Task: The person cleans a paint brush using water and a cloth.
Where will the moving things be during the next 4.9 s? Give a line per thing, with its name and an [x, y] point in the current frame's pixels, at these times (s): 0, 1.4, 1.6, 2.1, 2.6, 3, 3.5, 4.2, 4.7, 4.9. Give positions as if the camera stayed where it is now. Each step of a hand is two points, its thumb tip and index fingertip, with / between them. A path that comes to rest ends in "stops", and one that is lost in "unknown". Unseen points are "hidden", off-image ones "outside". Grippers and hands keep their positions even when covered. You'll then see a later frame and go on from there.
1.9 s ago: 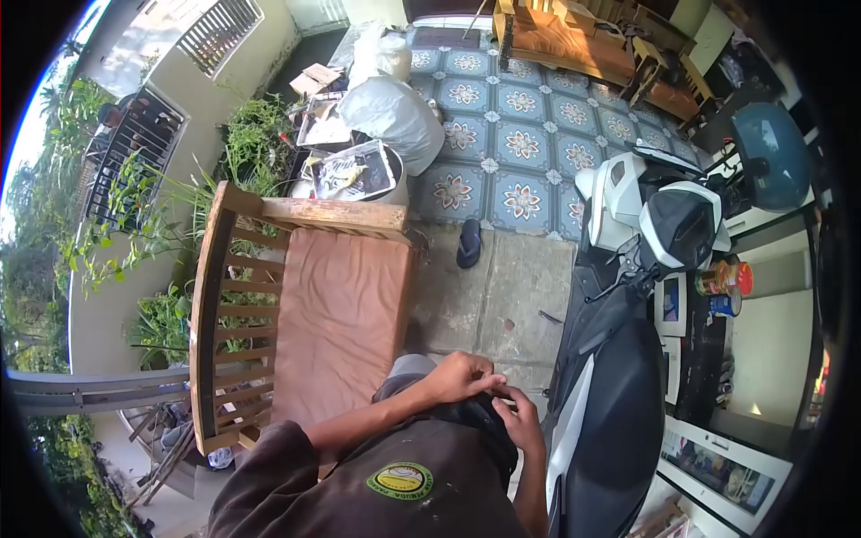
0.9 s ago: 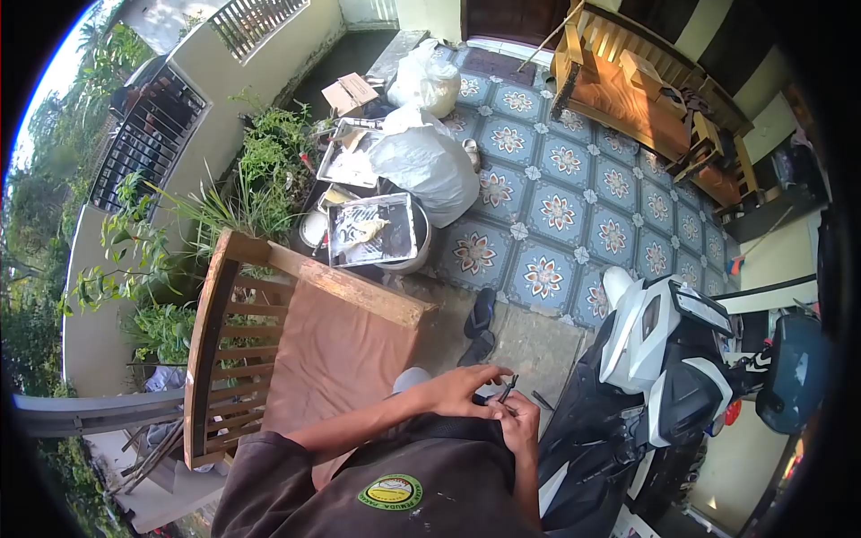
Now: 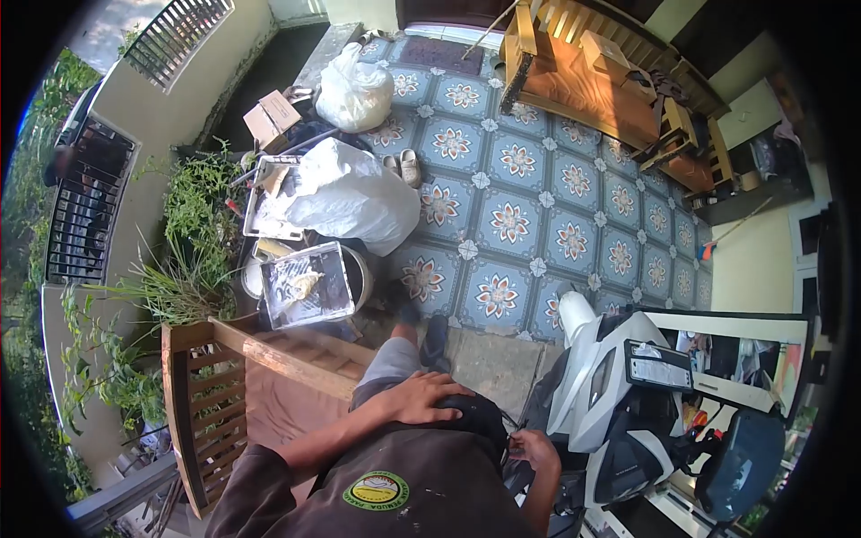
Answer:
tan cardboard-like scrap: [274, 182] [274, 182] [274, 182] [274, 182] [283, 186] [292, 224] [310, 255] [333, 293] [324, 267] [330, 272]
left hand: [456, 418]/[470, 394] [347, 215]/[347, 218] [305, 216]/[302, 216] [269, 181]/[261, 183] [267, 188]/[265, 193] [289, 226]/[288, 235] [310, 257]/[316, 262] [315, 287]/[314, 291] [295, 250]/[283, 257] [294, 210]/[282, 211]
right hand: [515, 435]/[509, 440] [516, 149]/[515, 150] [488, 172]/[488, 174] [469, 231]/[470, 232] [495, 253]/[501, 252] [489, 244]/[493, 244] [497, 209]/[496, 209] [489, 193]/[489, 193] [456, 207]/[457, 207] [456, 221]/[460, 222]

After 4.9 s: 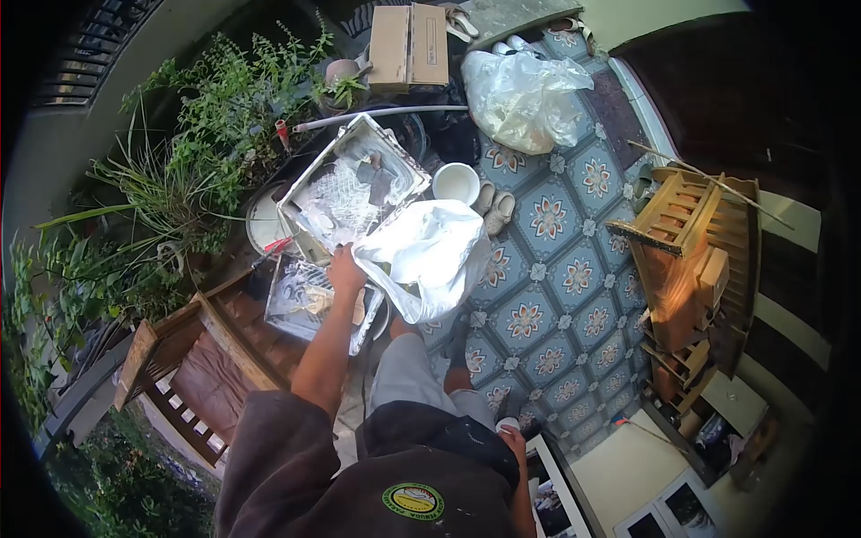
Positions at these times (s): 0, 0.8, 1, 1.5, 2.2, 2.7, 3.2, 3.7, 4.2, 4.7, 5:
small gray sandpaper piece: [377, 179] [371, 178] [353, 216] [339, 323] hidden hidden hidden hidden hidden hidden hidden
left hand: [366, 261]/[349, 243] [379, 190]/[381, 187] [357, 223]/[360, 221] [358, 338]/[344, 321] [602, 362]/[585, 329] [561, 364]/[549, 334] [430, 410]/[418, 397] [321, 411]/[299, 398] [305, 397]/[276, 390] [334, 425]/[308, 413] [302, 419]/[276, 416]
right hand: [500, 433]/[501, 427] [497, 455]/[500, 451] [504, 449]/[507, 445] [553, 393]/[552, 385] [565, 391]/[564, 386] [552, 396]/[551, 390] [567, 400]/[565, 394] [489, 432]/[490, 426] [487, 446]/[487, 438] [469, 443]/[469, 434] [467, 450]/[468, 441]

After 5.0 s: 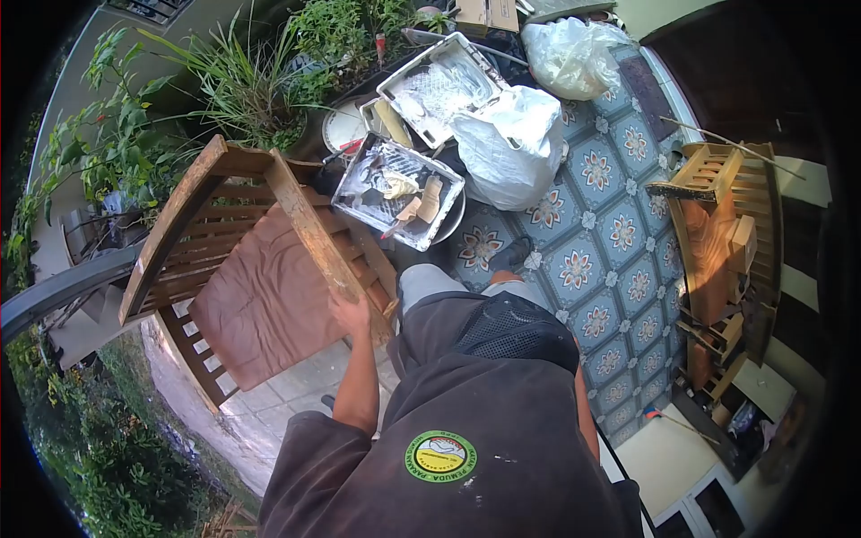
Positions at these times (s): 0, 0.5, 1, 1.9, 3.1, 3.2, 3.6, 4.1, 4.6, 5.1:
white woven sack: [510, 148] [510, 148] [510, 148] [517, 155] [527, 164] [535, 166] [536, 212] [525, 261] [454, 293] [452, 288]
left hand: [362, 294]/[330, 289] [387, 310]/[347, 300] [366, 270]/[336, 274] [536, 180]/[516, 132] [570, 224]/[553, 225] [577, 221]/[562, 221] [585, 263]/[569, 261] [559, 310]/[541, 317] [461, 364]/[448, 362] [449, 349]/[432, 343]
right hand: [557, 334]/[557, 324] [549, 334]/[547, 324] [554, 337]/[553, 331] [567, 397]/[564, 397] [591, 345]/[585, 344] [606, 348]/[602, 346] [632, 357]/[628, 356] [608, 357]/[606, 352] [600, 371]/[600, 367] [589, 389]/[588, 385]

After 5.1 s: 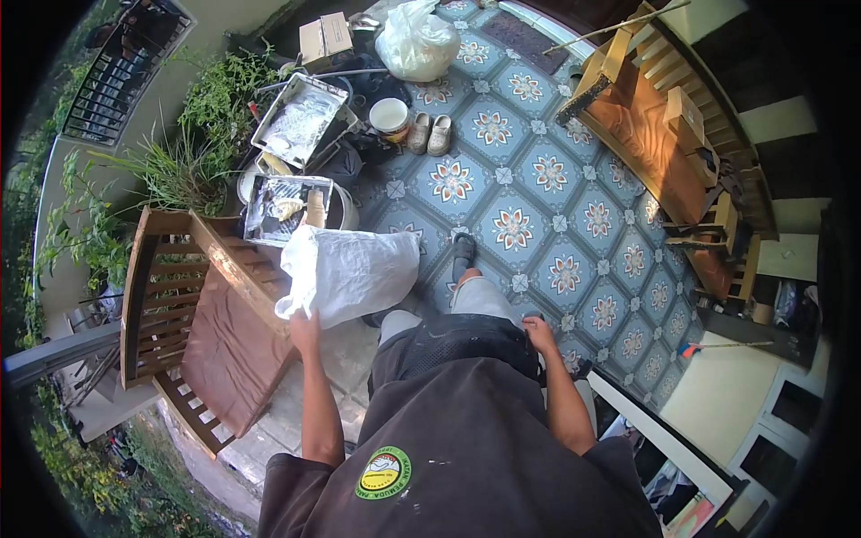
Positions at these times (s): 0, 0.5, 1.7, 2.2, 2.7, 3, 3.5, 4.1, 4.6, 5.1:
filled translucent plastic bag: [416, 43] [416, 43] [416, 43] [416, 43] [416, 43] [416, 43] [413, 44] [416, 39] outside outside
left hand: [316, 311]/[305, 311] [343, 323]/[334, 332] [392, 207]/[389, 213] [320, 133]/[322, 134] [349, 132]/[344, 135] [384, 146]/[377, 156] [438, 116]/[439, 130] [446, 123]/[448, 139] [372, 78]/[371, 85] outside
right hand: [522, 324]/[523, 321] [546, 273]/[548, 269] [552, 189]/[552, 192] [479, 115]/[481, 118] [482, 79]/[484, 82] [449, 18]/[450, 18] outside [426, 2]/[426, 4] outside unknown

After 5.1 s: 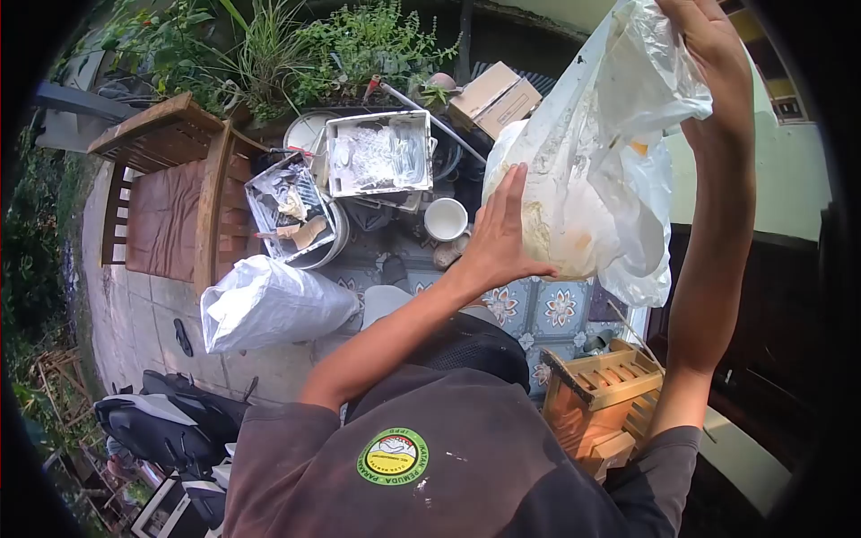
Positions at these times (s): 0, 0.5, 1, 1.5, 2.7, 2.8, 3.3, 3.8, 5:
filled translucent plastic bag: [592, 175] [341, 116] [252, 208] [230, 79] [266, 203] [275, 195] stops
left hand: [553, 264]/[527, 167] [236, 116]/[252, 110] [208, 218]/[210, 215] [132, 89]/[141, 85] [216, 296]/[231, 298] [225, 310]/[239, 310] [347, 288]/[345, 292] [418, 300]/[411, 296] [410, 265]/[414, 279]
right hand: outside outside [489, 262]/[495, 259] [507, 303]/[514, 298] [497, 336]/[503, 331] [490, 351]/[495, 348] [507, 340]/[511, 335] [565, 339]/[563, 337] [568, 317]/[569, 314]

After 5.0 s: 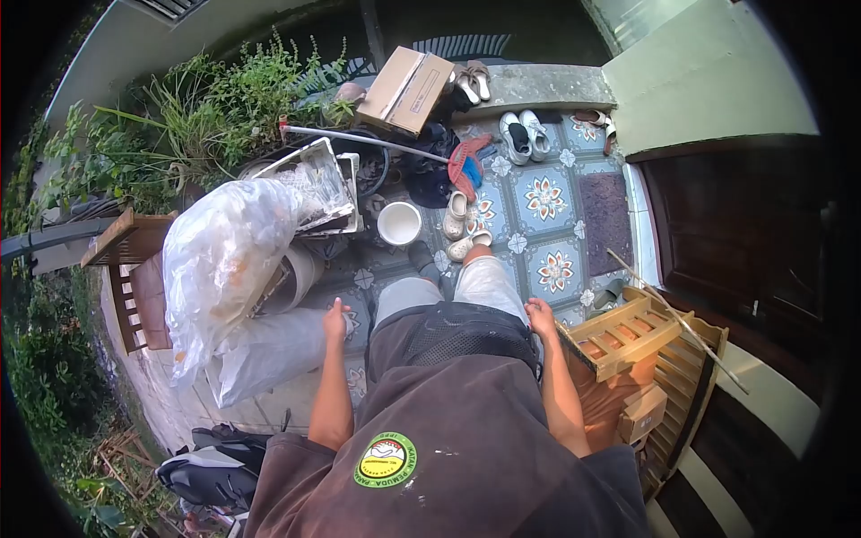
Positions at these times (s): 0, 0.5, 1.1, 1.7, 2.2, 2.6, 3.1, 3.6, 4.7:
left hand: [339, 299]/[349, 309] [361, 320]/[364, 324] [393, 331]/[396, 343] [407, 361]/[409, 362] [379, 388]/[380, 390] [360, 354]/[367, 367] [447, 365]/[438, 370] [546, 423]/[544, 421] [575, 489]/[577, 487]
right hand: [524, 305]/[528, 298] [532, 304]/[545, 291] [567, 325]/[568, 318] [568, 322]/[569, 312] [534, 378]/[540, 367] [523, 424]/[542, 419] [526, 460]/[532, 453] [502, 496]/[495, 493] [487, 517]/[487, 517]

